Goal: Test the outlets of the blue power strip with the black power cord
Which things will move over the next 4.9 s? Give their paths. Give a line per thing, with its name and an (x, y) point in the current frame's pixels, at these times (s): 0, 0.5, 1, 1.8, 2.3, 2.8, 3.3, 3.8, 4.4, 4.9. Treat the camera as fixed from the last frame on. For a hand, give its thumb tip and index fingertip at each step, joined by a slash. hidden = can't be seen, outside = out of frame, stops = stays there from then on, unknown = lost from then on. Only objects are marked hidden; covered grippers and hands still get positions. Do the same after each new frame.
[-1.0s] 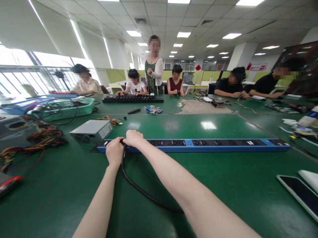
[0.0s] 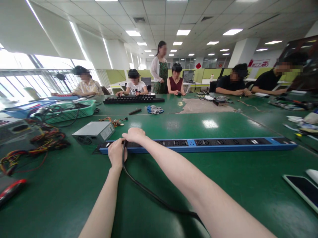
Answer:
black power cord: (144, 188) (174, 190) (198, 167) (204, 183) (194, 180) (192, 179) (192, 180) (190, 181) (192, 182) (196, 177)

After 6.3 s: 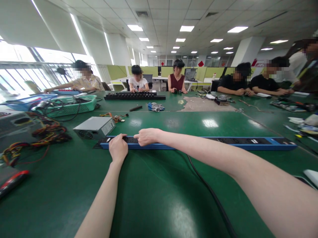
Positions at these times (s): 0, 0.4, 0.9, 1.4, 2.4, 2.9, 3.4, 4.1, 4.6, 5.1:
black power cord: (202, 179) (202, 179) (196, 171) (220, 179) (189, 187) (190, 186) (191, 188) (209, 186) stops
left hand: (123, 140)/(127, 136) (123, 140)/(127, 136) (123, 140)/(127, 136) (132, 138)/(135, 132) (163, 142)/(167, 136) (164, 142)/(168, 136) (164, 142)/(168, 136) (172, 144)/(176, 135) (176, 147)/(182, 139) (175, 147)/(181, 139)
right hand: (143, 141)/(145, 142) (144, 140)/(146, 141) (148, 120)/(147, 121) (180, 121)/(179, 117) (169, 137)/(170, 136) (169, 137)/(170, 137) (170, 137)/(171, 137) (202, 133)/(204, 134) (195, 136)/(196, 137) (198, 135)/(200, 137)

